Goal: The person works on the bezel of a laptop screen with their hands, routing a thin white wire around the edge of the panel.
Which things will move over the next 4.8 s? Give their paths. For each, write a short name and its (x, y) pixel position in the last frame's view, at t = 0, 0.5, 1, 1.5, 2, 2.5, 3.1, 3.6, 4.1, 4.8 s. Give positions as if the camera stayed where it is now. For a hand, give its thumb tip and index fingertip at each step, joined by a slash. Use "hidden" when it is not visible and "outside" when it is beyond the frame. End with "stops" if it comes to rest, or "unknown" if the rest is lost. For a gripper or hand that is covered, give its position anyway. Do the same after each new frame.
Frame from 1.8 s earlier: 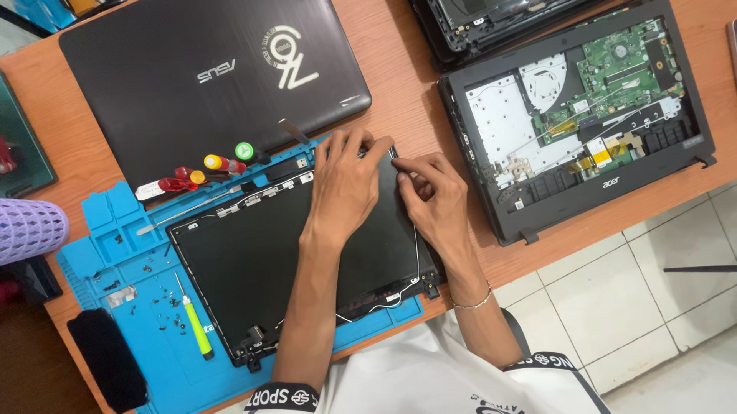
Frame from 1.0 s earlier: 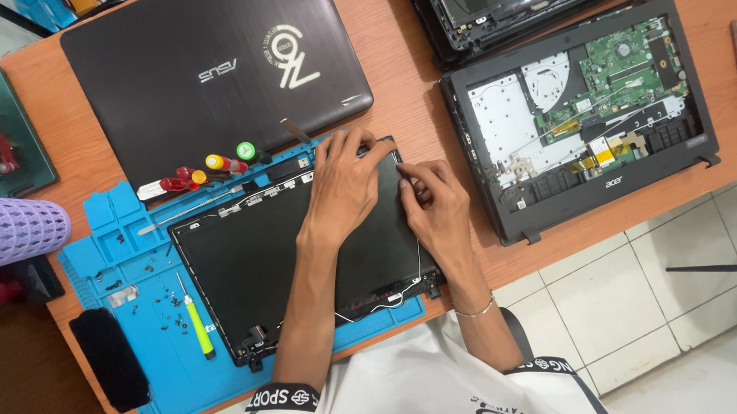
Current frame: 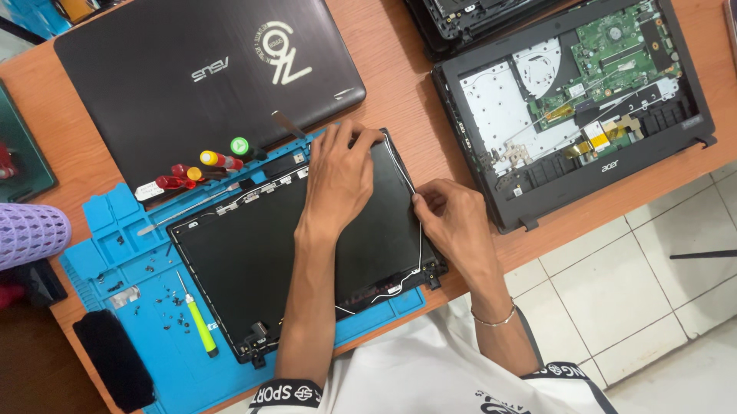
thin white wire: (421, 236) (422, 237) (415, 236) (416, 239) (415, 243) (415, 248) (413, 248) (413, 250) (414, 245) (417, 235)
right hand: (417, 197)/(420, 194) (420, 193)/(421, 178) (397, 180)/(399, 152) (395, 177)/(393, 153) (391, 177)/(388, 154) (399, 175)/(392, 150) (388, 180)/(388, 154) (395, 178)/(390, 154) (400, 179)/(392, 157) (403, 160)/(393, 149)

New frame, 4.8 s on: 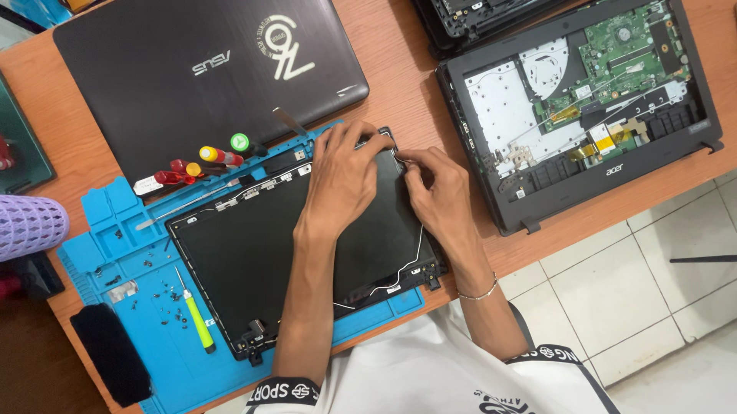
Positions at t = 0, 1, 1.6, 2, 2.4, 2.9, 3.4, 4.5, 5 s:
thin white wire: (420, 236) (422, 236) (422, 236) (420, 236) (420, 235) (420, 235) (419, 235) (417, 225) (414, 223)
left hand: (369, 160)/(389, 144) (369, 159)/(384, 144) (369, 160)/(390, 143) (372, 158)/(390, 144) (374, 158)/(391, 144) (363, 154)/(382, 138) (364, 155)/(381, 135) (366, 135)/(360, 132) (364, 138)/(362, 131)
right hand: (408, 159)/(399, 147) (415, 161)/(409, 151) (408, 167)/(401, 148) (402, 170)/(395, 151) (407, 166)/(405, 150) (412, 166)/(409, 152) (405, 166)/(407, 156) (386, 134)/(386, 124) (390, 129)/(392, 128)

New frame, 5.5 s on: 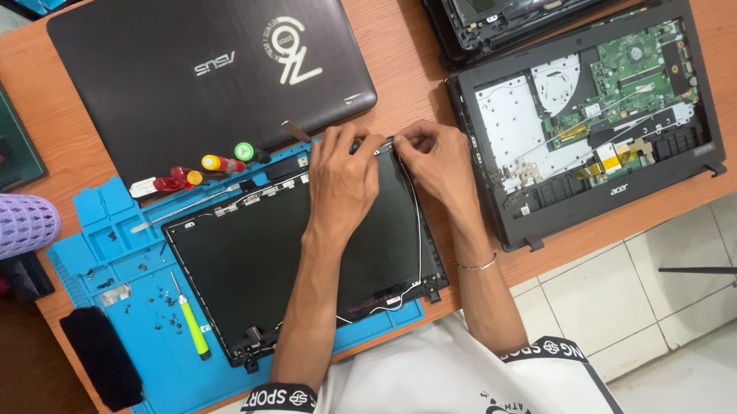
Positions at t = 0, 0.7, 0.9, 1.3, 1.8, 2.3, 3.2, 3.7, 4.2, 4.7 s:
left hand: (371, 156)/(380, 139) (361, 155)/(368, 151) (360, 159)/(368, 155) (347, 157)/(357, 154) (344, 172)/(361, 165) (346, 172)/(361, 166) (346, 170)/(358, 166) (364, 172)/(379, 153) stops
right hand: (397, 136)/(402, 137) (400, 137)/(403, 140) (400, 140)/(402, 138) (399, 138)/(395, 140) (403, 151)/(402, 144) (408, 152)/(398, 146) (400, 145)/(401, 146) stops

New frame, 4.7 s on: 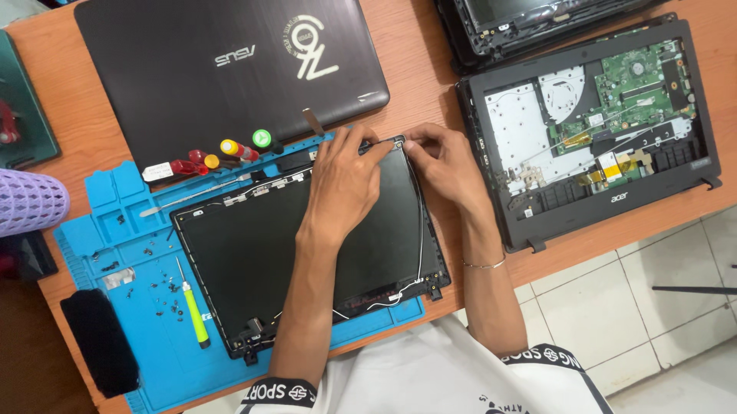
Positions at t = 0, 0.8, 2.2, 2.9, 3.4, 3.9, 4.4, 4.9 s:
right hand: (406, 142)/(405, 135) (406, 144)/(405, 139) (413, 153)/(404, 137) (415, 162)/(407, 142) (415, 162)/(409, 141) (414, 166)/(409, 142) (415, 171)/(408, 143) (418, 183)/(419, 159)

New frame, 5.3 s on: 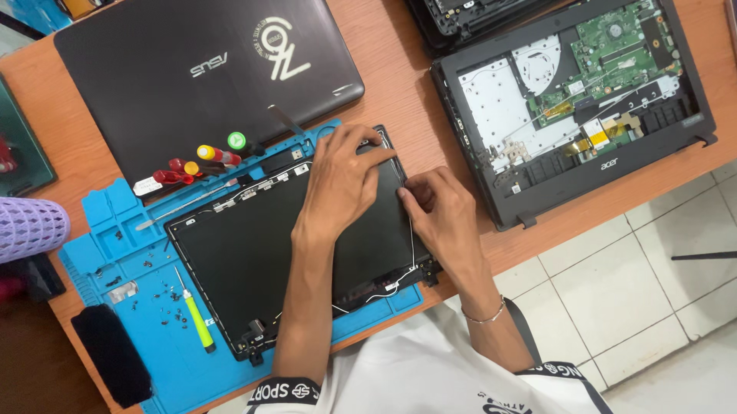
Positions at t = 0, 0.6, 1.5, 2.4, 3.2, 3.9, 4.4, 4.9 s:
thin white wire: (411, 232) (411, 237) (418, 246) (420, 241) (424, 243) (427, 245) (431, 249) (432, 252)
left hand: (372, 167)/(391, 155) (372, 163)/(389, 152) (373, 162)/(390, 153) (377, 164)/(389, 153) (375, 170)/(393, 159) (374, 170)/(395, 161) (371, 171)/(393, 161) (375, 179)/(399, 171)
right hand: (402, 191)/(411, 184) (400, 189)/(413, 187) (406, 186)/(405, 172) (409, 184)/(401, 167) (409, 186)/(403, 171) (413, 187)/(406, 173) (417, 190)/(413, 178) (414, 192)/(409, 181)

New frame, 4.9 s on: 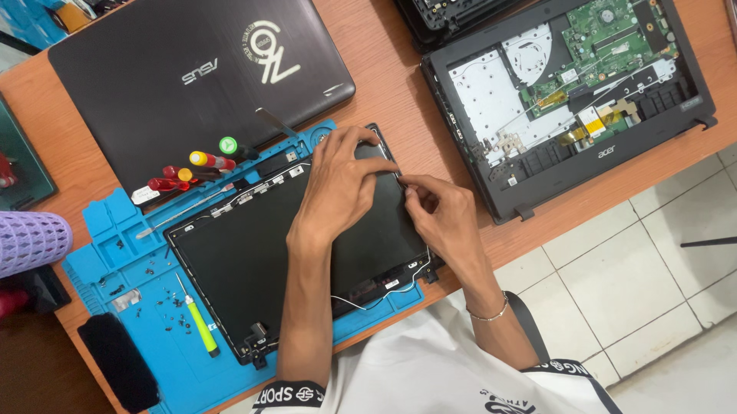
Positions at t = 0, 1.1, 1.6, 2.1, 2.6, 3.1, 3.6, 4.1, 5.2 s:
thin white wire: (428, 248) (430, 250) (430, 254) (430, 259) (430, 261) stops
left hand: (369, 177)/(393, 168) (369, 178)/(395, 176) (373, 175)/(396, 177) (380, 195)/(401, 188) (381, 196)/(403, 191) (383, 198)/(405, 191) (381, 203)/(405, 196) (384, 204)/(407, 198) (393, 210)/(412, 206)
right hand: (409, 189)/(404, 177) (414, 197)/(412, 187) (416, 201)/(412, 189) (415, 209)/(412, 196) (418, 214)/(413, 200) (424, 213)/(420, 201) (423, 215)/(422, 204) (422, 221)/(421, 209) (427, 234)/(426, 221)

